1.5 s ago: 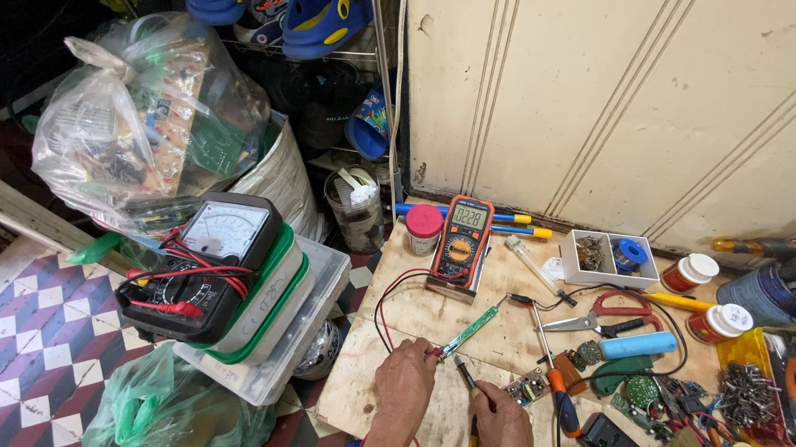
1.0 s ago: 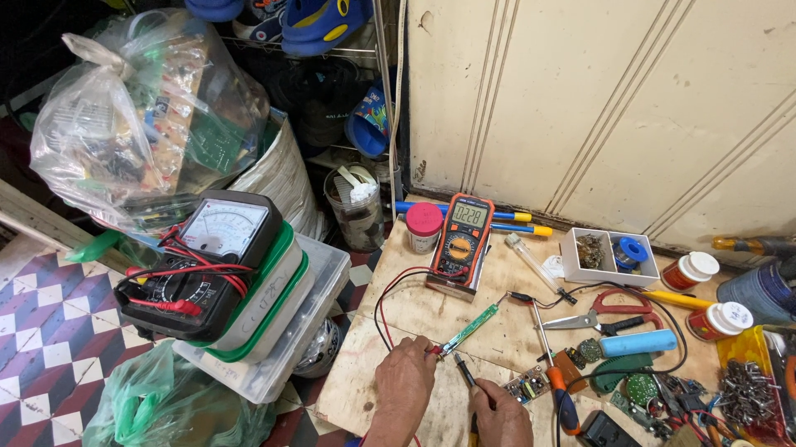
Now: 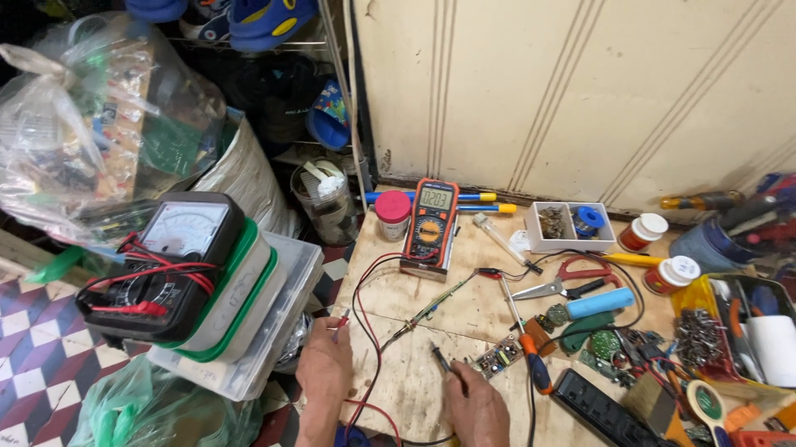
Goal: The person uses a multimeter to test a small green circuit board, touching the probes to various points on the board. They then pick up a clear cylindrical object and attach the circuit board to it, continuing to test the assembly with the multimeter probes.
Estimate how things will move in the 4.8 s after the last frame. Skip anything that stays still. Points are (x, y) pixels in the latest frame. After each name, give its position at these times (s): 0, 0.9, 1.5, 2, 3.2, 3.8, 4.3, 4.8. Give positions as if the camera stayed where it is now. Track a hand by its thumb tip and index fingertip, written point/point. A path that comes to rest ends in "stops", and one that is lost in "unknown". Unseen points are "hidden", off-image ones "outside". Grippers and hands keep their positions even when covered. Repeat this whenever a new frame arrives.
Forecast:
red multimeter probe: (340, 327) (330, 346) stops
left hand: (342, 328)/(340, 328) outside (566, 419)/(558, 429) (594, 433)/(593, 395) (623, 429)/(610, 411) (619, 422)/(612, 404) (445, 339)/(437, 332) (416, 340)/(407, 319)
right hand: (452, 377)/(453, 364) (614, 391)/(599, 432) outside (640, 433)/(651, 443) unknown

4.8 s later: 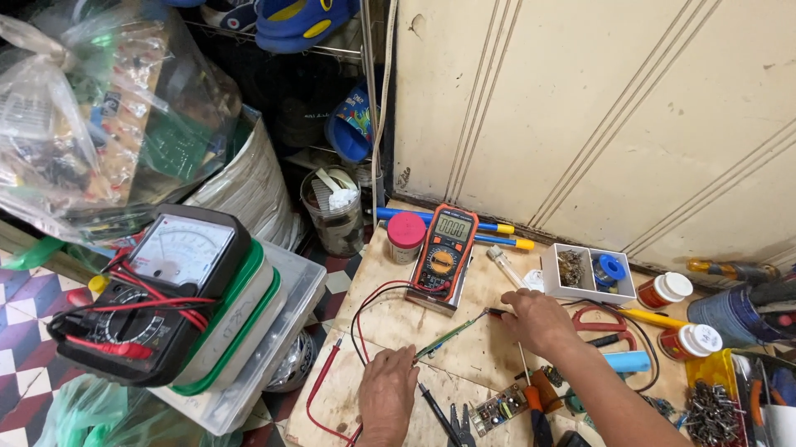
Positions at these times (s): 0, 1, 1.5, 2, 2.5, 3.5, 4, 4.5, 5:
narrow green circuit board with metal tip: (445, 338) (489, 296) (506, 290) (499, 272) (475, 261) (448, 268) (458, 270) stops
black power cable with alligator clips: (499, 312) (607, 300) (624, 299) (598, 329) (566, 324) (525, 329) (550, 321) (544, 321) (534, 330)
left hand: (418, 369)/(411, 345) (436, 317)/(438, 292) (409, 299)/(419, 283) (406, 232)/(398, 238) (410, 215)/(413, 209) (391, 210)/(391, 214) (390, 213)/(389, 218) (387, 212)/(386, 217) (387, 208)/(397, 204)
right hand: (507, 315)/(506, 301) (610, 309)/(602, 309) (627, 307)/(618, 307) (598, 308)/(588, 321) (562, 303)/(555, 320) (529, 326)/(544, 339) (532, 333)/(539, 333) (531, 330)/(531, 330) (526, 337)/(522, 348)

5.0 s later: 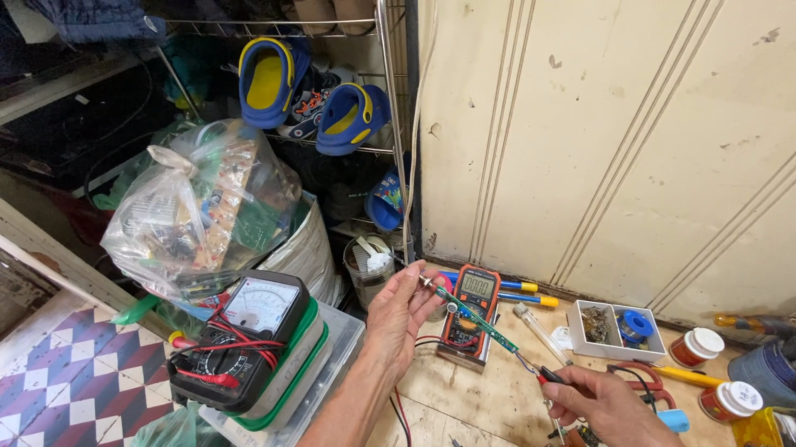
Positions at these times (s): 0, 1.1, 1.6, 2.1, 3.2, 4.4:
narrow green circuit board with metal tip: (476, 319) (485, 343) (489, 351) (488, 357) (487, 356) (493, 349)
black power cable with alligator clips: (555, 379) (529, 367) stops
left hand: (414, 267)/(423, 263) (517, 341)/(526, 321) (522, 348)/(526, 343) (524, 361)/(520, 343) (527, 360)/(516, 339) (511, 354)/(509, 336)
right hand: (546, 385)/(544, 396) (566, 322)/(530, 313) (545, 330)/(532, 334) (551, 325)/(541, 341) (544, 332)/(534, 336) (550, 328)/(544, 341)

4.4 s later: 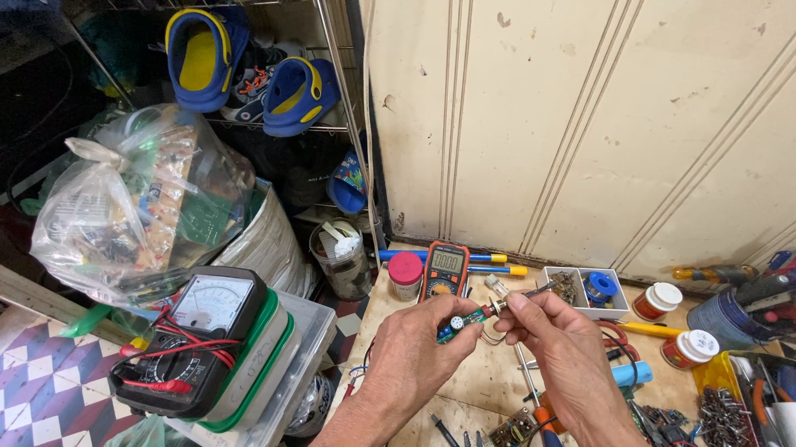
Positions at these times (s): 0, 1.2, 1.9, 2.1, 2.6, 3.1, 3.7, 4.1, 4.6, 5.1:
narrow green circuit board with metal tip: (459, 324) (464, 328) (476, 332) (478, 331) (456, 359) (474, 330) (460, 334) (459, 332) (462, 327) (466, 333)
left hand: (476, 327)/(474, 310) (476, 332)/(462, 327) (486, 332)/(487, 323) (485, 335)/(487, 324) (481, 329)/(486, 325) (482, 327)/(484, 317) (487, 333)/(484, 326) (484, 334)/(481, 323) (477, 332)/(472, 330) (478, 341)/(473, 335)
right hand: (514, 298)/(509, 311) (520, 298)/(520, 305) (516, 292)/(508, 308) (515, 293)/(508, 306) (514, 294)/(506, 307) (513, 294)/(507, 307) (516, 294)/(510, 307) (513, 295)/(507, 307) (528, 289)/(511, 295) (509, 299)/(503, 288)

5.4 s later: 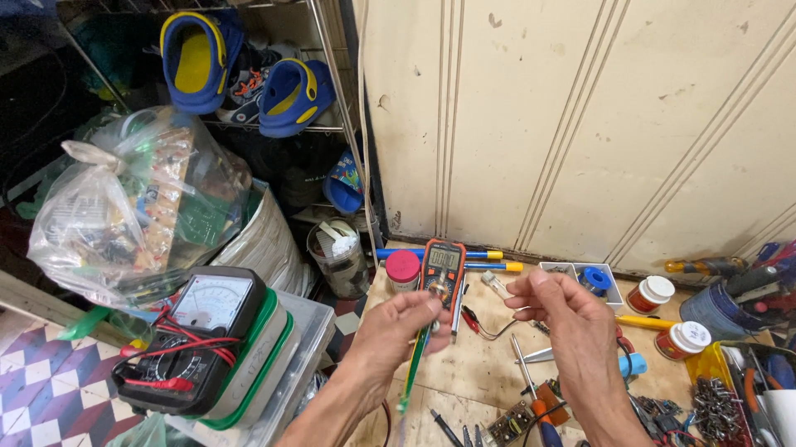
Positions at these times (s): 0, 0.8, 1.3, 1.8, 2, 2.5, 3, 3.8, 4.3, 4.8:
narrow green circuit board with metal tip: (418, 348) (399, 308) (396, 313) (377, 303) (394, 298) (410, 299) (450, 301) (459, 298) stops
left hand: (442, 308)/(442, 302) (369, 266)/(366, 259) (372, 272)/(369, 266) (343, 278)/(349, 272) (358, 271)/(367, 263) (369, 271)/(376, 268) (411, 273)/(419, 275) (449, 290)/(437, 271) (446, 294)/(431, 264) (449, 298)/(435, 264)
right hand: (529, 275)/(513, 283) (440, 352)/(427, 350) (442, 356)/(423, 351) (519, 304)/(523, 310) (519, 307)/(521, 309) (516, 309)/(517, 315) (499, 320)/(491, 304) (509, 321)/(502, 310) stops

